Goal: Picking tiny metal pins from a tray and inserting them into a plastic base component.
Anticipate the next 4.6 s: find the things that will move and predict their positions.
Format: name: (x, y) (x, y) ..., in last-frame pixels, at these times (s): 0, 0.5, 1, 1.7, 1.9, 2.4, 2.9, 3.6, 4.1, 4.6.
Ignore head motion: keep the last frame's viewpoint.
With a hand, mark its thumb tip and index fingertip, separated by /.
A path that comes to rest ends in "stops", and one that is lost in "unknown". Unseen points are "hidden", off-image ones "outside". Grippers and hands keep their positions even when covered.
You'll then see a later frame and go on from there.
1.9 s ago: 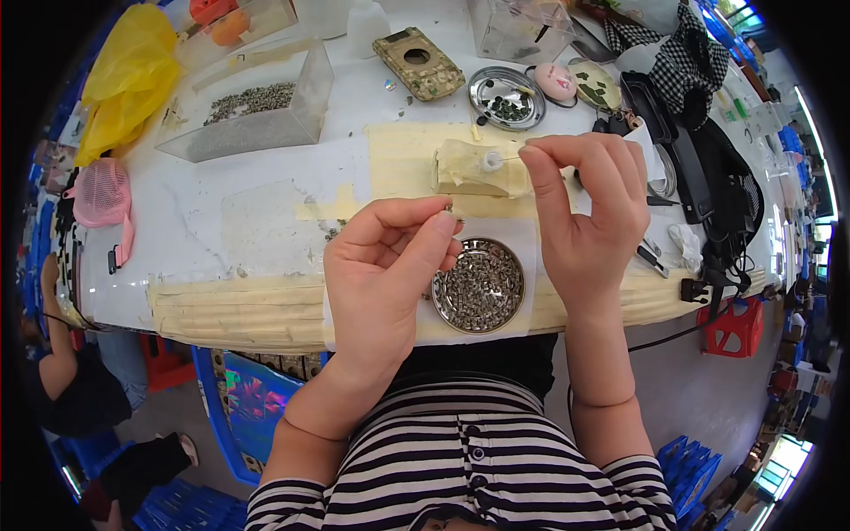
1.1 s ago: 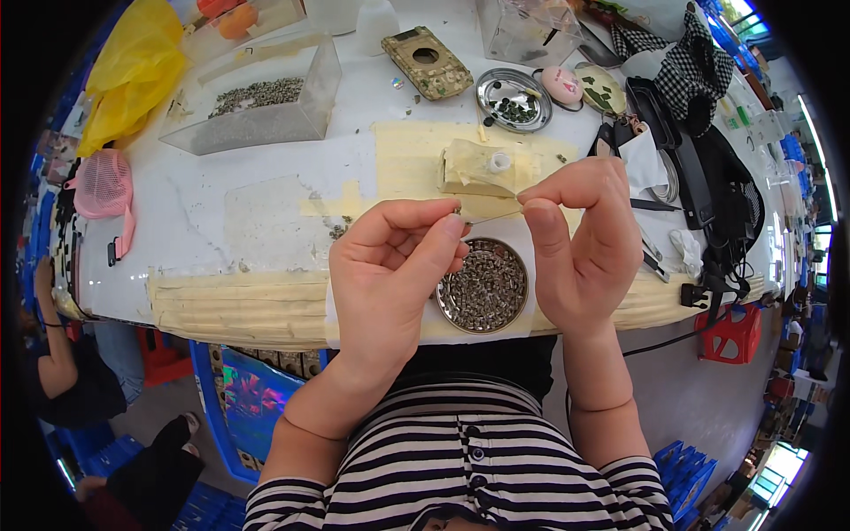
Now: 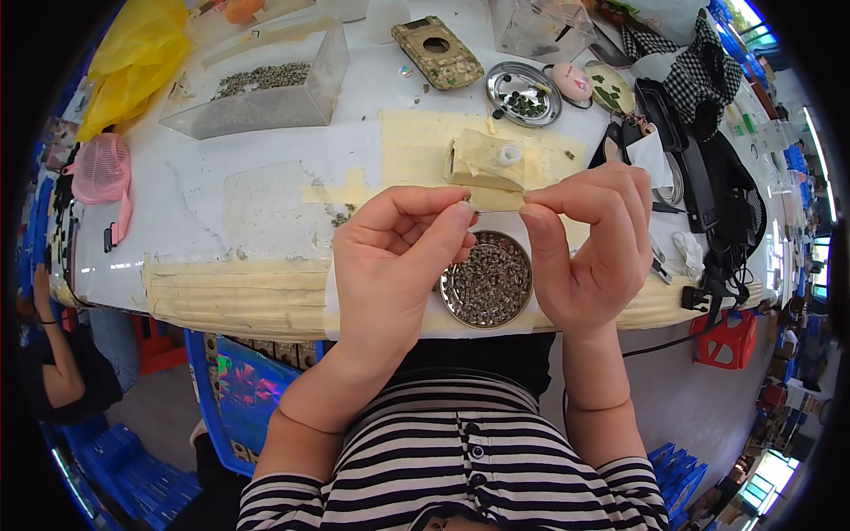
thin needle glue applicator: (510, 208) (509, 211) (543, 152) (513, 203) (512, 203) (512, 205) (522, 151) (525, 157) stops
small olive plastic base component: (467, 198) (467, 197) (468, 195) (468, 195) (469, 195) (465, 197) (461, 200) (474, 216) (484, 228) (496, 237)
right hand: (511, 199)/(538, 200) (507, 201)/(535, 201) (550, 144)/(566, 154) (519, 184)/(544, 197) (516, 186)/(542, 198) (517, 186)/(543, 196) (535, 148)/(552, 148) (489, 239)/(500, 229) (503, 234)/(516, 229) (503, 241)/(516, 235)

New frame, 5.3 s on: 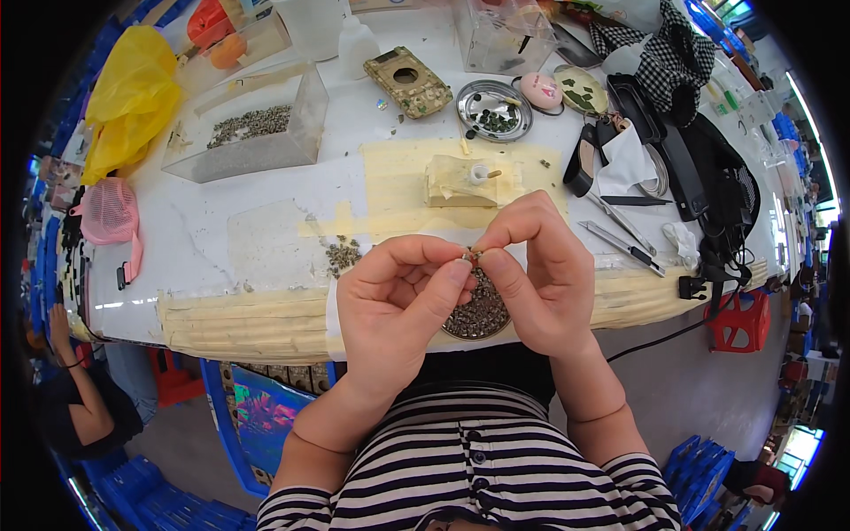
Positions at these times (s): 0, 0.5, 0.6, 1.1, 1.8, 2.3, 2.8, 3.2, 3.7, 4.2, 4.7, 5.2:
small olive plastic base component: (471, 254) (471, 256) (489, 254) (505, 267) (507, 261) (512, 261) (519, 263) (575, 282) (544, 297) (538, 297) (536, 298) (532, 292)
tiny metal pin: hidden hidden (465, 255) (464, 252) (456, 254) (460, 254) (466, 255) (379, 305) (386, 302) (394, 300) (394, 300) hidden
left hand: (456, 271)/(453, 247) (455, 273)/(452, 250) (454, 271)/(450, 248) (451, 268)/(451, 245) (446, 271)/(442, 252) (451, 269)/(445, 254) (457, 274)/(454, 258) (369, 315)/(368, 307) (447, 330)/(454, 308) (520, 312)/(527, 292) (520, 308)/(526, 294) (515, 301)/(521, 289)
right hand: (480, 256)/(488, 252) (479, 259)/(490, 253) (486, 258)/(497, 251) (498, 267)/(508, 258) (512, 262)/(503, 251) (519, 261)/(506, 251) (525, 265)/(518, 255) (571, 282)/(573, 277) (541, 301)/(545, 290) (529, 301)/(542, 291) (528, 303)/(539, 290) (528, 294)/(538, 284)

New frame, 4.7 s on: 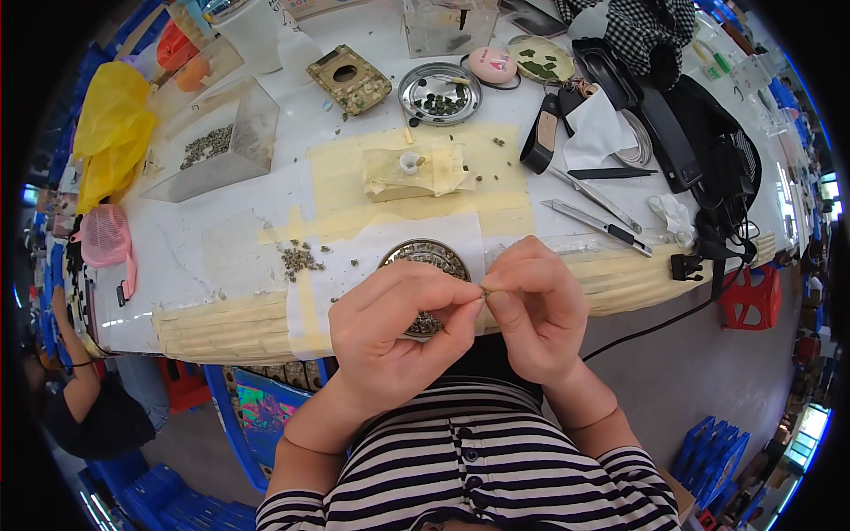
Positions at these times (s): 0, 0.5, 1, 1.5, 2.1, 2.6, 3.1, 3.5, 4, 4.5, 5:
small olive plastic base component: (485, 291) (480, 284) (465, 279) (472, 277) (471, 273) (474, 274) (475, 284) (476, 284) (473, 284) (477, 280) (465, 285)
crumpled white tissue: (671, 216) (671, 216) (671, 216) (669, 221) (686, 210) (535, 295) (558, 220) (569, 224) stops
left hand: (468, 302)/(469, 287) (463, 295)/(464, 282) (446, 285)/(449, 273) (455, 283)/(458, 271) (455, 277)/(457, 268) (456, 281)/(460, 269) (457, 292)/(461, 279) (458, 297)/(460, 282) (459, 298)/(458, 282) (322, 299)/(315, 287) (358, 267)/(351, 256)
right hand: (479, 296)/(487, 282) (480, 286)/(486, 275) (561, 243)/(568, 230) (668, 211)/(673, 203) (687, 194)/(697, 212) (504, 294)/(518, 261) (542, 237)/(550, 214) (477, 289)/(484, 277) (473, 283)/(482, 274) (473, 277)/(484, 272) (463, 285)/(474, 280)

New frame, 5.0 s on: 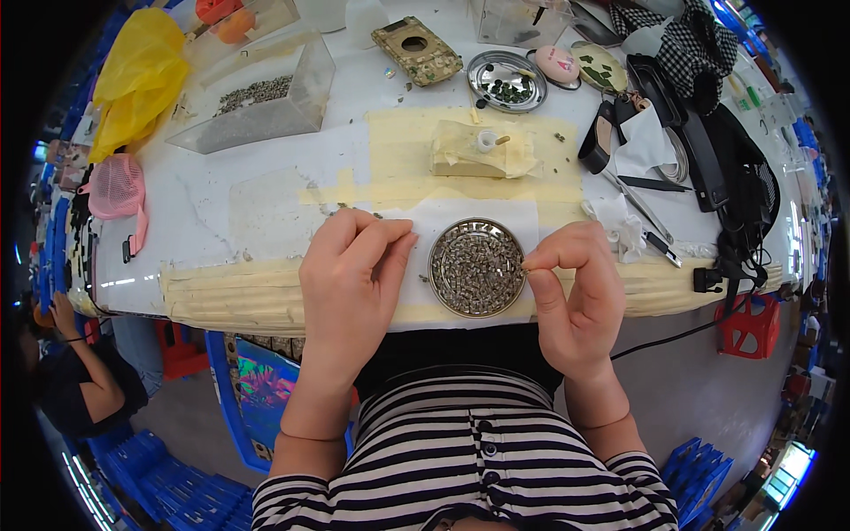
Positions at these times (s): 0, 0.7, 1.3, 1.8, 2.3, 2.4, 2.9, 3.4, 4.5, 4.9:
small olive plastic base component: (525, 269) (525, 266) (521, 272) (527, 264) (500, 274) (497, 271) (484, 267) (487, 276) stops
tiny metal pin: hidden hidden hidden (382, 272) (437, 279) (457, 269) (480, 267) hidden hidden hidden
tiny metal pin: (414, 231) (473, 251) (413, 230) (411, 239) stops
left hand: (406, 241)/(401, 228) (452, 262)/(462, 237) (403, 240)/(405, 220) (368, 279)/(366, 264) (429, 282)/(423, 266) (443, 276)/(444, 259) (457, 270)/(469, 256) (465, 281)/(472, 269) stops
right hand: (522, 269)/(535, 265) (525, 266)/(524, 257) (519, 269)/(524, 264) (525, 266)/(531, 260) (497, 271)/(509, 267) (495, 270)/(508, 265) (486, 265)/(502, 261) (486, 272)/(501, 265) stops

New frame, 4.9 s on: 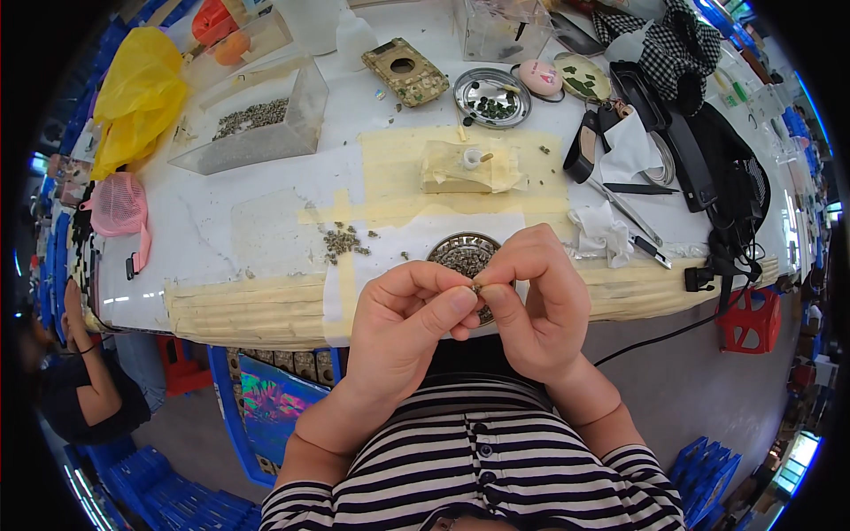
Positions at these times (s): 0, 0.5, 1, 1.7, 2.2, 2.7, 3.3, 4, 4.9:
small olive plastic base component: (477, 288) (478, 286) (478, 284) (462, 270) (461, 277) (466, 276) (463, 278) (461, 277) (472, 283)
left hand: (454, 296)/(463, 281) (453, 292)/(464, 278) (457, 291)/(466, 277) (441, 283)/(447, 267) (444, 287)/(449, 277) (450, 290)/(453, 271) (447, 288)/(451, 276) (450, 285)/(446, 272) (460, 298)/(458, 280)
right hand: (471, 285)/(487, 277) (474, 283)/(486, 275) (474, 283)/(486, 274) (472, 295)/(469, 272) (469, 301)/(465, 276) (474, 296)/(471, 273) (472, 301)/(467, 276) (471, 297)/(465, 271) (478, 287)/(488, 277)

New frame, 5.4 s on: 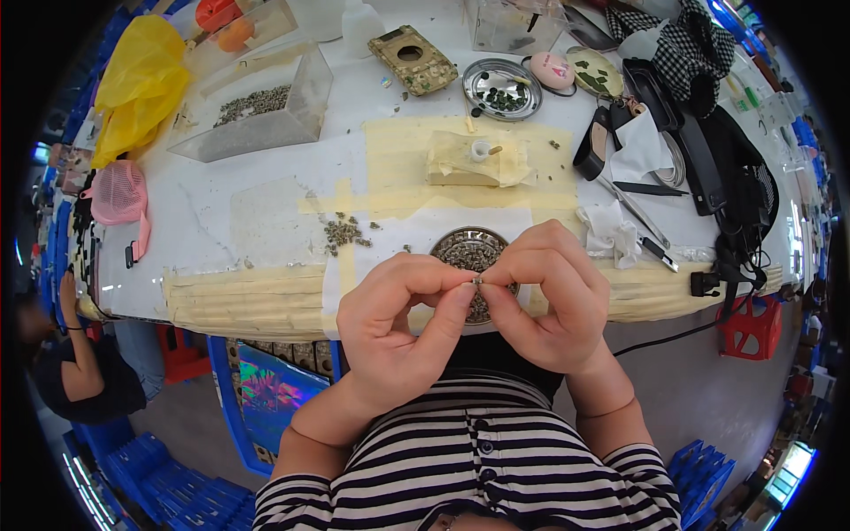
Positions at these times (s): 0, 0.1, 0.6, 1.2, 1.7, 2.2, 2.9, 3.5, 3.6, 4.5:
small olive plastic base component: (477, 280) (476, 280) (464, 276) (463, 269) (466, 266) (473, 259) (471, 262) (476, 284) (477, 285) (478, 291)
left hand: (463, 293)/(464, 278) (463, 293)/(464, 278) (454, 285)/(452, 269) (449, 282)/(446, 266) (455, 279)/(453, 262) (452, 270)/(463, 257) (456, 273)/(459, 255) (466, 283)/(464, 270) (464, 284)/(463, 271) (463, 290)/(465, 279)
right hand: (486, 285)/(495, 274) (487, 285)/(493, 274) (487, 285)/(486, 264) (478, 299)/(469, 269) (484, 289)/(478, 262) (485, 285)/(482, 261) (484, 286)/(482, 262) (475, 295)/(491, 280) stops

